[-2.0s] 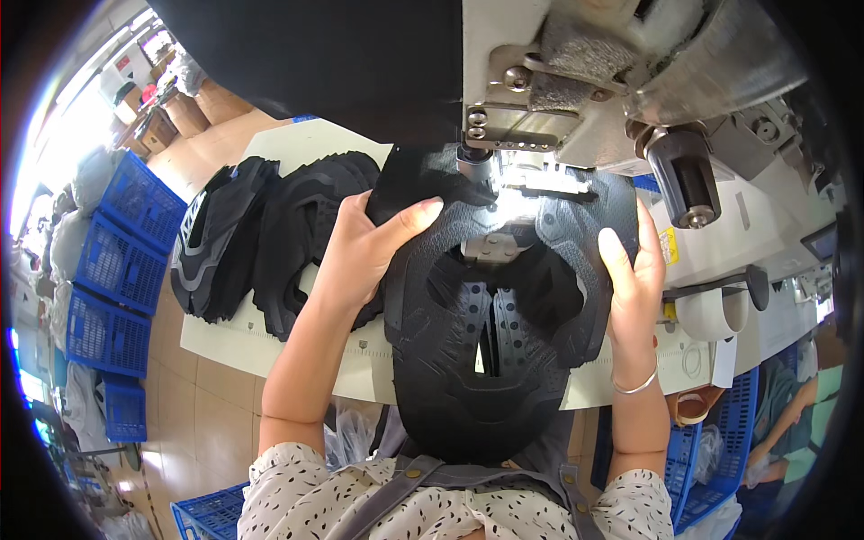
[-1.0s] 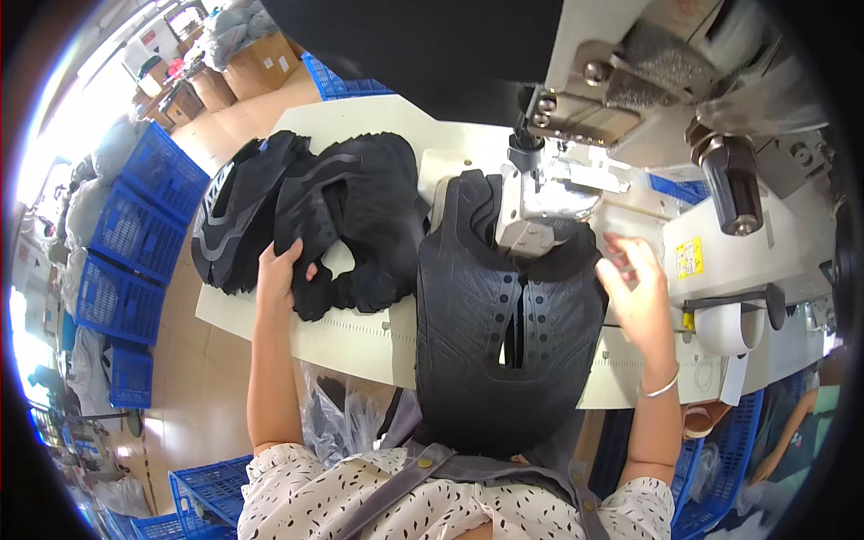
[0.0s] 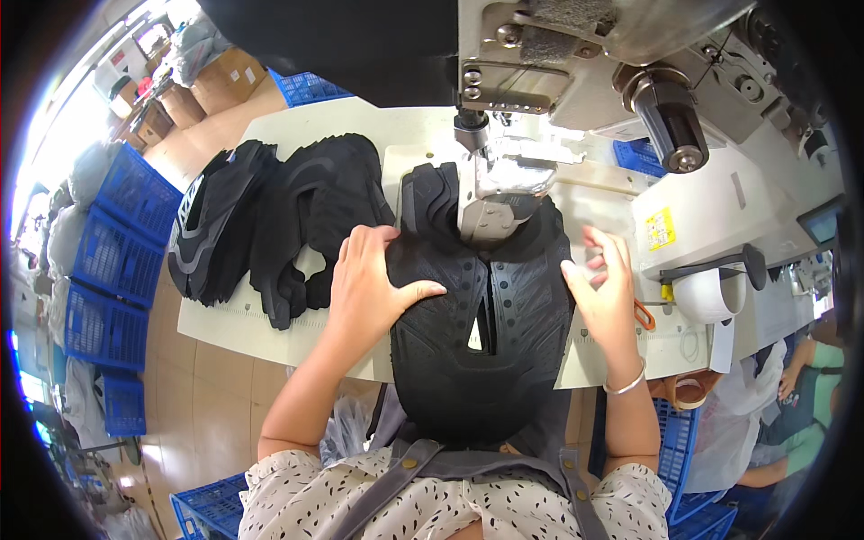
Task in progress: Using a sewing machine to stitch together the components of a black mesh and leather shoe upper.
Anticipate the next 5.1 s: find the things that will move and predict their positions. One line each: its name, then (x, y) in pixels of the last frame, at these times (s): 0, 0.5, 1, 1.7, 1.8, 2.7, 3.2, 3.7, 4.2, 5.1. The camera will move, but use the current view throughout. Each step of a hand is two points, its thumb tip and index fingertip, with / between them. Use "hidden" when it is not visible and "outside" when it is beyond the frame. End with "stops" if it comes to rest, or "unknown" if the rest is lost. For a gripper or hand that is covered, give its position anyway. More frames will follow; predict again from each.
black mesh and leather shoe upper: (481, 359) (480, 357) (462, 351) (495, 294) (496, 285) (517, 257) (520, 209) (519, 208) (504, 214) (503, 218)
left hand: (440, 288)/(391, 229) (393, 235)/(371, 241) (429, 298)/(441, 289) (441, 196)/(454, 192) (442, 187)/(456, 180) (456, 229)/(457, 266) (454, 166)/(469, 159) (452, 174)/(464, 171) (461, 243)/(471, 246) (489, 208)/(499, 214)
right hand: (569, 264)/(580, 235) (576, 241)/(579, 228) (613, 315)/(594, 343) (597, 260)/(575, 229) (594, 254)/(570, 223) (595, 266)/(591, 234) (588, 200)/(581, 189) (567, 230)/(557, 237) (519, 268)/(507, 273) (610, 195)/(600, 173)

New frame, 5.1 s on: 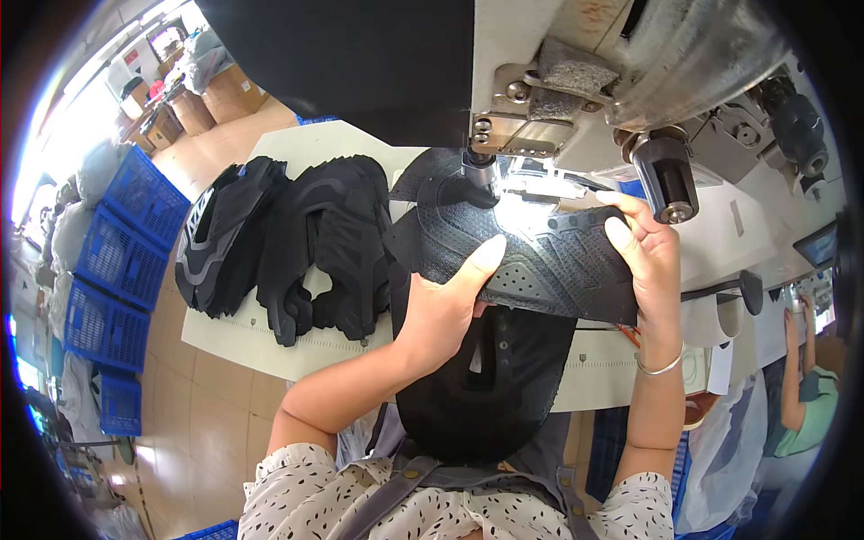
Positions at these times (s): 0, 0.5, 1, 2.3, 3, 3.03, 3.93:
black mesh and leather shoe upper: (506, 250) (512, 245) (507, 247) (491, 250) (485, 235) (484, 231) (359, 159)
left hand: (494, 240)/(502, 245) (493, 236)/(499, 239) (481, 228)/(492, 228) (457, 269)/(465, 270) (434, 262)/(437, 261) (433, 256)/(429, 253) (354, 183)/(366, 200)
right hand: (611, 227)/(601, 204) (606, 220)/(599, 198) (607, 238)/(602, 210) (592, 276)/(590, 245) (599, 301)/(601, 272) (601, 293)/(601, 267) (572, 166)/(566, 152)

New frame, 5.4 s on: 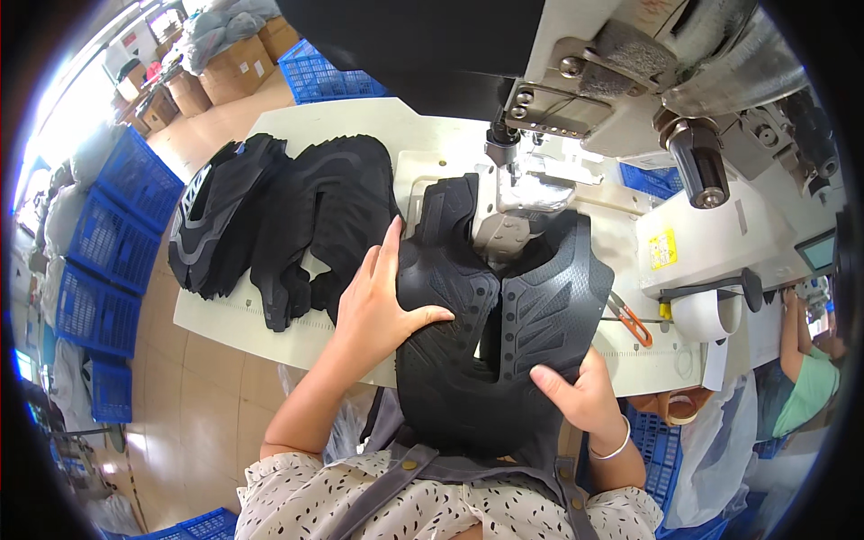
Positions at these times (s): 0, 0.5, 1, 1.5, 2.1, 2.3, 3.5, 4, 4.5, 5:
black mesh and leather shoe upper: (497, 371) (504, 348) (523, 304) (532, 287) (537, 239) (539, 222) (509, 225) (524, 233) stops
left hand: (446, 316)/(390, 228) (427, 287)/(461, 258) (457, 249)/(462, 194) (468, 246)/(475, 234) (484, 199)/(497, 208) (485, 175)/(495, 176) (524, 248)/(525, 277) (518, 236)/(515, 275) (517, 232)/(512, 244) (506, 219)/(501, 239)
right hand: (546, 360)/(545, 332) (585, 297)/(573, 269) (604, 268)/(593, 238) (602, 295)/(608, 247) (603, 240)/(600, 206) (599, 225)/(596, 197) (606, 326)/(598, 313) (625, 212)/(621, 186) (622, 211)/(618, 185) (618, 228)/(614, 197)

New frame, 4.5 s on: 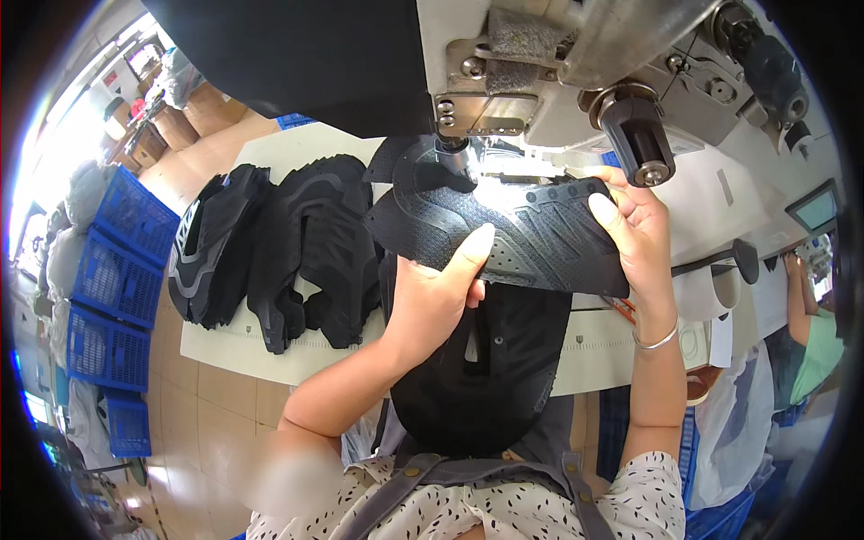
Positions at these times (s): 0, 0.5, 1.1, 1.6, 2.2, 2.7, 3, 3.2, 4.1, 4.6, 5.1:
black mesh and leather shoe upper: (493, 232) (493, 235) (477, 261) (467, 251) (459, 216) (441, 206) (403, 170) (291, 179) (315, 235) stops
black mesh and leather shoe upper: (475, 378) (475, 378) (475, 378) (475, 378) (475, 378) (475, 378) (475, 378) (475, 378) (477, 372) (476, 383) (481, 342)
left hand: (485, 236)/(482, 247) (473, 224)/(471, 244) (460, 266)/(472, 263) (418, 292)/(429, 293) (412, 236)/(419, 248) (404, 194)/(407, 200) (391, 127)/(388, 115) (292, 174)/(291, 154) (445, 344)/(401, 257) (414, 321)/(376, 271) (429, 293)/(459, 284)
right hand: (595, 200)/(588, 173) (592, 218)/(586, 186) (604, 272)/(618, 231) (576, 322)/(581, 280) (601, 245)/(589, 239) (597, 217)/(586, 214) (577, 162)/(564, 155) (575, 190)/(561, 180) (582, 277)/(589, 266) (562, 326)/(560, 289) (580, 253)/(571, 230)

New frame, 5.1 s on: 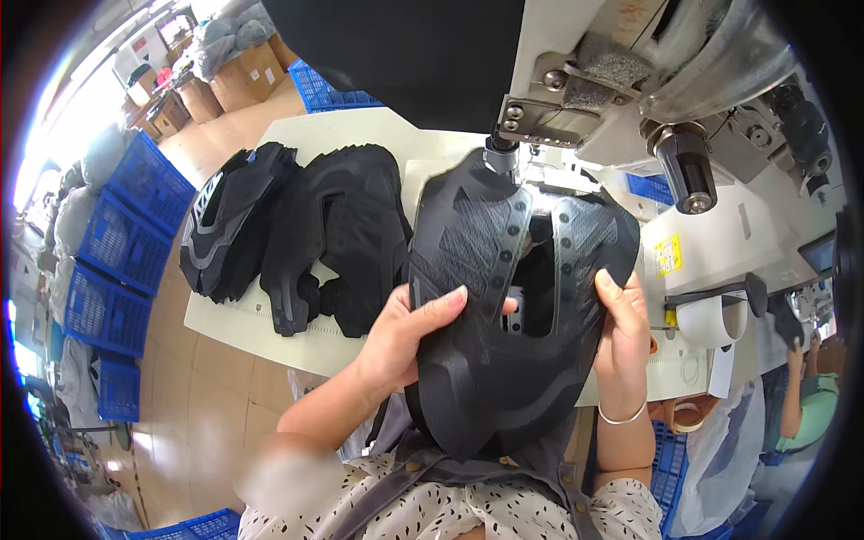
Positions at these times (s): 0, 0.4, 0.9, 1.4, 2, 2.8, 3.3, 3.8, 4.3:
black mesh and leather shoe upper: (510, 344) (518, 316) (527, 305) (535, 276) (543, 233) (524, 237) (510, 236) (521, 239) (531, 237)
left hand: (458, 291)/(487, 285) (470, 272)/(490, 250) (484, 268)/(507, 252) (483, 247)/(491, 264) (482, 167)/(493, 170) (518, 301)/(522, 309) (503, 242)/(512, 238) (499, 226)/(504, 222) (501, 218)/(502, 214)
right hand: (605, 268)/(598, 246) (599, 276)/(595, 236) (604, 282)/(605, 239) (598, 292)/(601, 255) (591, 232)/(588, 210) (535, 286)/(523, 301) (625, 281)/(624, 264) (626, 229)/(620, 201) (622, 227)/(618, 196)

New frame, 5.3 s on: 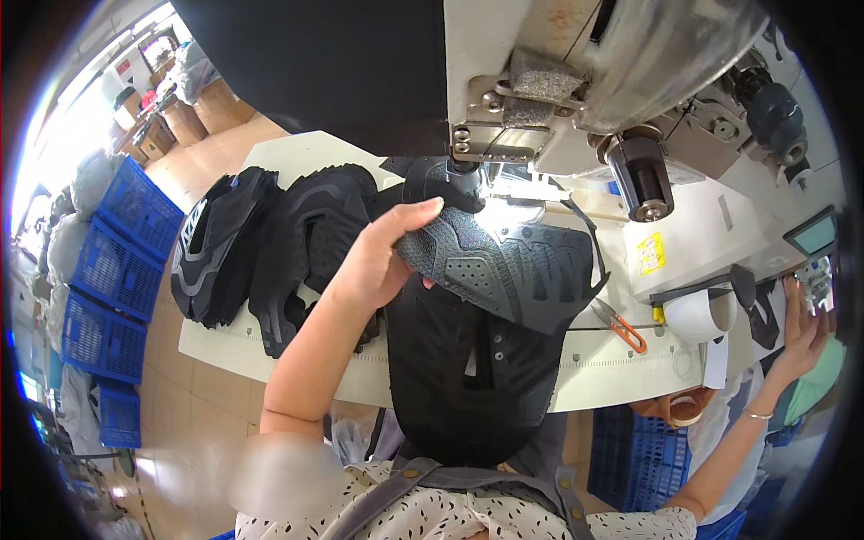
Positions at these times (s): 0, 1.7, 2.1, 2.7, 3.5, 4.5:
left hand: (443, 208)/(462, 200) (469, 210)/(471, 198) stops

